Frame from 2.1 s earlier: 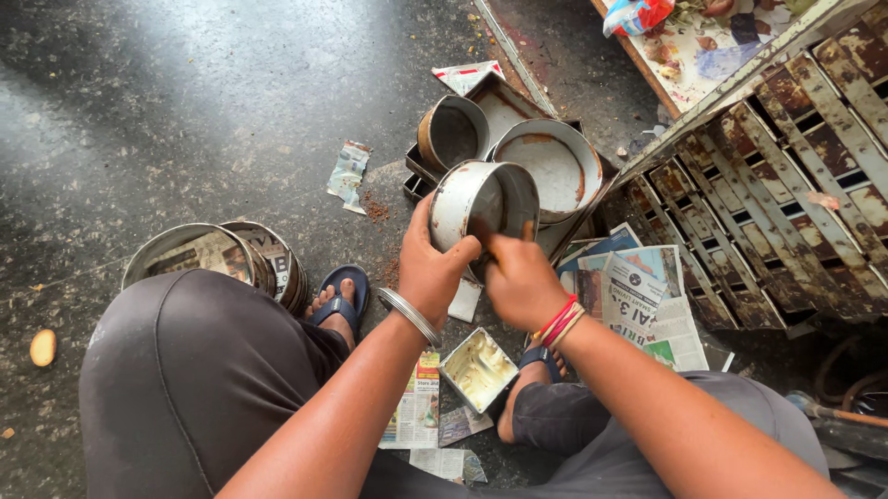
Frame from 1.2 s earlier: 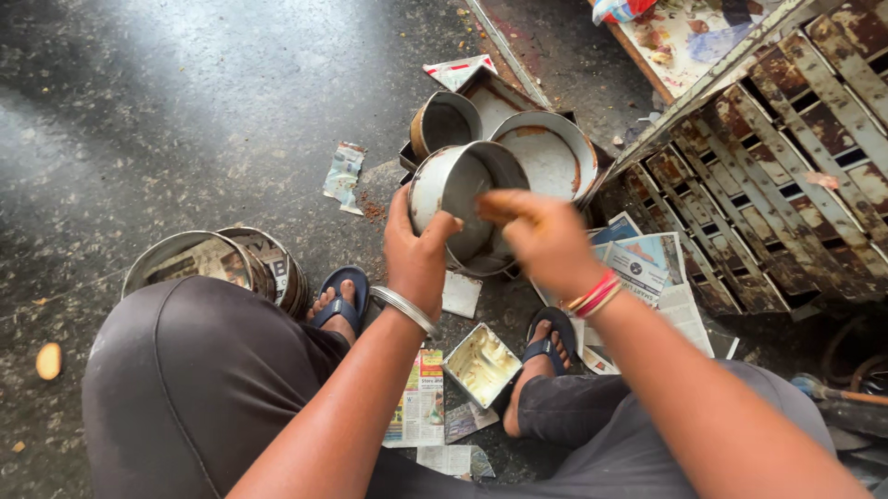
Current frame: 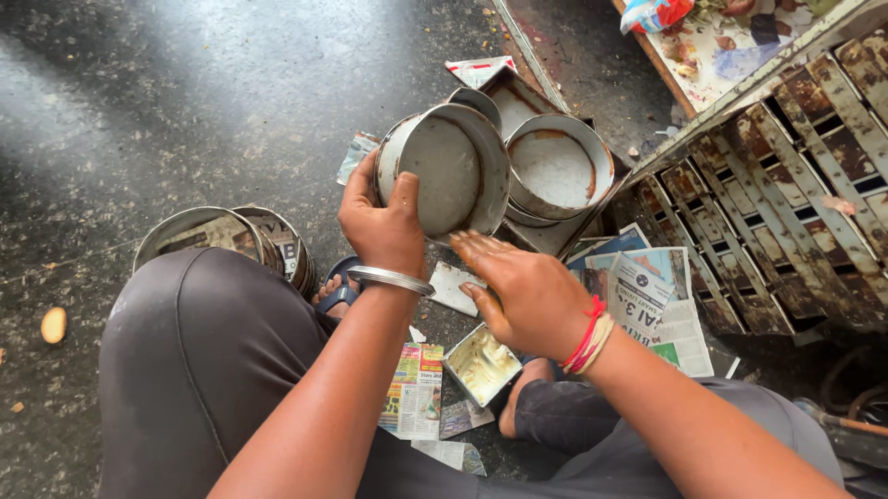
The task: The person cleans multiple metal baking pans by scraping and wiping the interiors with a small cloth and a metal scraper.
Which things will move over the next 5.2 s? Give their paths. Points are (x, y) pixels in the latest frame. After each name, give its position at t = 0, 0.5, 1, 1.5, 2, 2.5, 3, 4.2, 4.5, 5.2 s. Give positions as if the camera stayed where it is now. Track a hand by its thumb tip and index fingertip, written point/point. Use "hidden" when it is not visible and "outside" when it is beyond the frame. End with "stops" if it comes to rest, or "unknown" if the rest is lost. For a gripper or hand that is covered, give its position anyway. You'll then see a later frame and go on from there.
small round metal pan: (444, 173) (462, 167) (447, 270) (436, 271) (458, 212) (444, 198) (444, 199) (516, 196) (521, 187) (537, 243)
folded newspaper piece: (594, 284) (594, 284) (594, 284) (594, 284) (594, 284) (594, 284) (594, 284) (585, 234) (592, 234) (797, 152)
left hand: (408, 174)/(383, 149) (441, 183)/(405, 127) (462, 227)/(444, 198) (460, 218)/(442, 186) (444, 185)/(393, 138) (427, 196)/(375, 170) (440, 198)/(384, 163) (498, 216)/(459, 173) (502, 214)/(460, 171) (494, 211)/(442, 191)
right hand: (471, 290)/(453, 240) (484, 301)/(451, 233) (553, 277)/(487, 235) (527, 305)/(481, 253) (556, 274)/(531, 241) (547, 282)/(527, 252) (592, 259)/(601, 253) (558, 282)/(586, 275) (568, 272)/(588, 280) (660, 180)/(670, 172)

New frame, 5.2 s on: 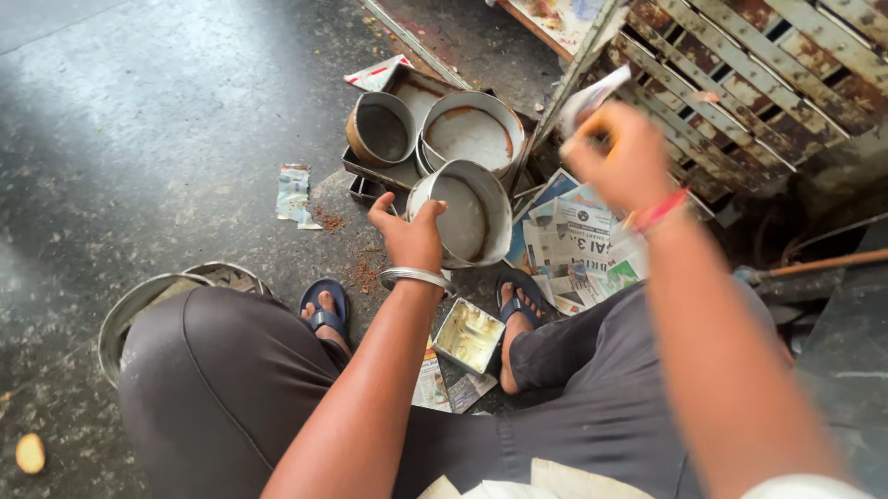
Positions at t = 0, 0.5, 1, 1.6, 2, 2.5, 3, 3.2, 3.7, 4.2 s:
small round metal pan: (462, 213) (465, 219) (487, 214) (491, 235) (474, 237) (445, 247) (217, 254) (175, 295) (141, 306) (141, 306)
folded newspaper piece: (594, 100) (498, 193) (502, 206) (486, 232) (477, 237) (460, 256) (223, 255) (176, 300) (152, 308) (152, 308)
left hand: (439, 204)/(388, 195) (441, 204)/(403, 185) (456, 206)/(407, 178) (459, 212)/(415, 185) (437, 211)/(404, 200) (425, 208)/(367, 179) (340, 177)/(282, 155) (319, 165)/(267, 148) (327, 202)/(345, 187) (367, 247)/(374, 219)
right hand: (573, 148)/(580, 139) (485, 267)/(491, 254) (480, 261)/(477, 247) (484, 271)/(476, 213) (524, 214)/(539, 182) (471, 236)/(471, 234) (270, 269)/(284, 264) (233, 293)/(260, 269) (548, 219)/(556, 190) (579, 198)/(582, 171)

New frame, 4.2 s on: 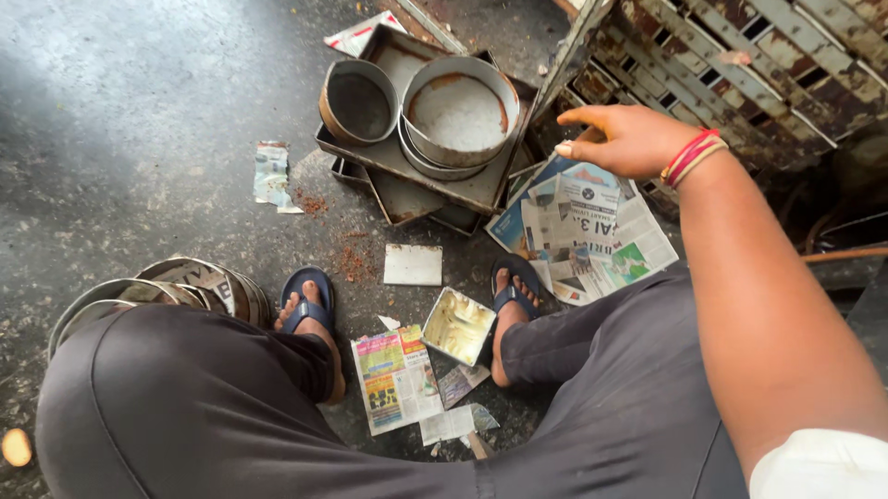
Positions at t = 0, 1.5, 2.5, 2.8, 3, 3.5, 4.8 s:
large rusty round metal pan: (459, 112) (459, 112) (368, 170) (312, 170) (288, 194) (307, 214) (442, 176)
flat metal scraper: (412, 265) (412, 265) (412, 265) (412, 265) (412, 265) (411, 242) (458, 167)
left hand: (272, 253)/(290, 212) (98, 306)/(161, 161) (280, 122)/(253, 135) (278, 148)/(255, 115) (279, 165)/(253, 114) (316, 195)/(307, 146) (397, 179)/(357, 122)
right hand: (562, 154)/(563, 122) (494, 192)/(495, 131) (452, 180)/(448, 174) (445, 189)/(444, 178) (447, 302)/(437, 289) (427, 275)/(418, 254) (463, 171)/(485, 138)

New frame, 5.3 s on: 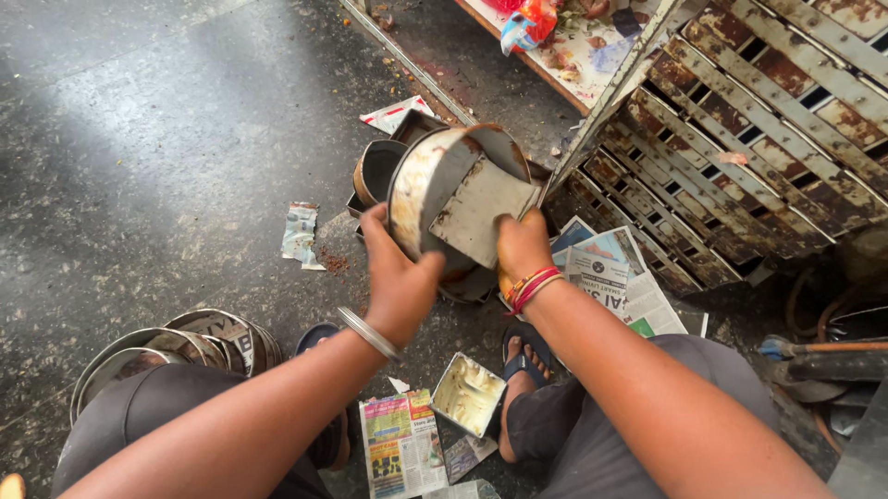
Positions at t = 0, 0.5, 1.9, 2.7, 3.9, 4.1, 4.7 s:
large rusty round metal pan: (458, 208) (464, 223) (480, 239) (478, 251) (469, 239) (465, 237) (469, 260)
flat metal scraper: (483, 211) (488, 206) (486, 204) (472, 228) (440, 242) (463, 225) (452, 234)
left hand: (430, 253)/(391, 205) (453, 273)/(399, 202) (452, 267)/(430, 188) (426, 220)/(434, 182) (415, 196)/(422, 179) (404, 191)/(415, 179) (413, 197)/(432, 200)
right hand: (500, 216)/(495, 210) (509, 189)/(512, 187) (494, 209)/(502, 185) (472, 209)/(484, 194) (441, 254)/(450, 205) (465, 233)/(477, 192) (461, 216)/(470, 198)

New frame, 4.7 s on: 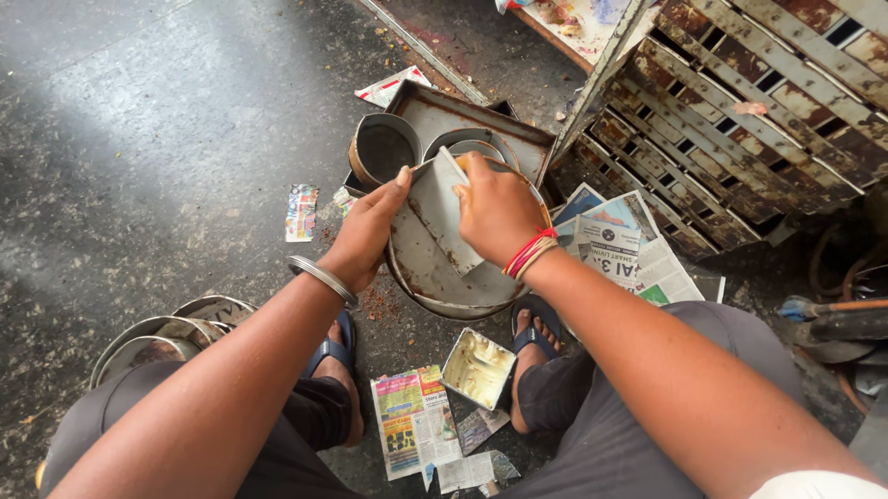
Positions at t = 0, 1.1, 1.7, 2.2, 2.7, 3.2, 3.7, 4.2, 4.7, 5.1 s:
flat metal scraper: (444, 212) (443, 214) (450, 209) (432, 222) (449, 212) (452, 208) (457, 204) (449, 216) (470, 205) (433, 219)
left hand: (403, 176)/(426, 178) (405, 178)/(426, 181) (409, 186)/(423, 183) (406, 187)/(418, 178) (407, 186)/(421, 182) (406, 188)/(419, 179) (406, 185)/(418, 174) (414, 192)/(418, 178) (416, 201)/(417, 183) (418, 200)/(422, 184)
right hand: (456, 193)/(464, 173) (464, 192)/(464, 166) (463, 193)/(468, 163) (445, 211)/(450, 192) (460, 192)/(460, 175) (470, 186)/(472, 167) (471, 181)/(476, 160) (451, 222)/(468, 178) (461, 213)/(480, 171) (451, 225)/(464, 185)

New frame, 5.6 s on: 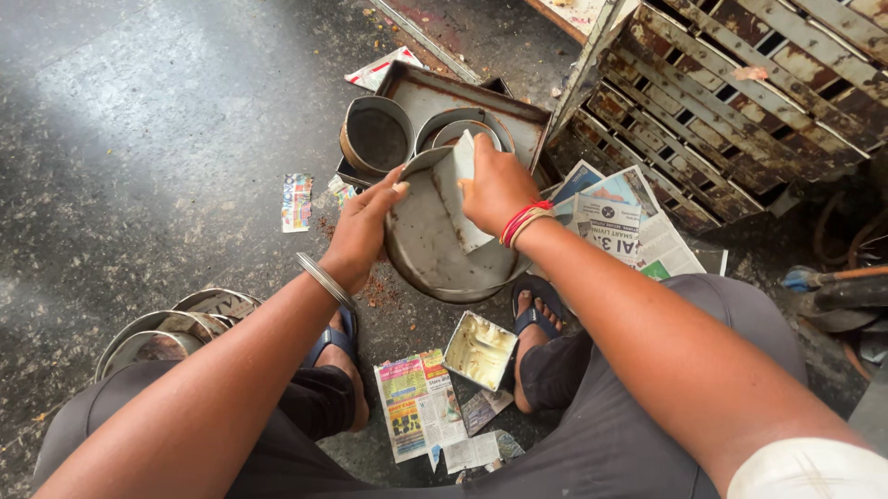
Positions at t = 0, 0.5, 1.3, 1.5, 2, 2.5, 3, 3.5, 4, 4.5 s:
large rusty round metal pan: (457, 225) (460, 233) (458, 239) (458, 238) (461, 222) (446, 269) (436, 241) (443, 256) (433, 272) (428, 271)
flat metal scraper: (462, 191) (439, 211) (443, 209) (442, 208) (445, 205) (428, 281) (393, 268) (388, 281) (374, 292) (374, 284)
left hand: (399, 191)/(409, 172) (400, 191)/(415, 174) (401, 193)/(415, 184) (401, 193)/(415, 181) (395, 186)/(411, 162) (400, 197)/(426, 180) (397, 184)/(421, 169) (409, 192)/(432, 176) (405, 201)/(430, 182) (394, 220)/(435, 182)
right hand: (456, 187)/(472, 155) (444, 194)/(453, 164) (450, 188)/(458, 167) (448, 187)/(457, 165) (447, 182)/(450, 157) (412, 275)/(406, 238) (407, 273)/(393, 240) (418, 271)/(393, 240) (400, 285)/(384, 261) (399, 287)/(373, 268)

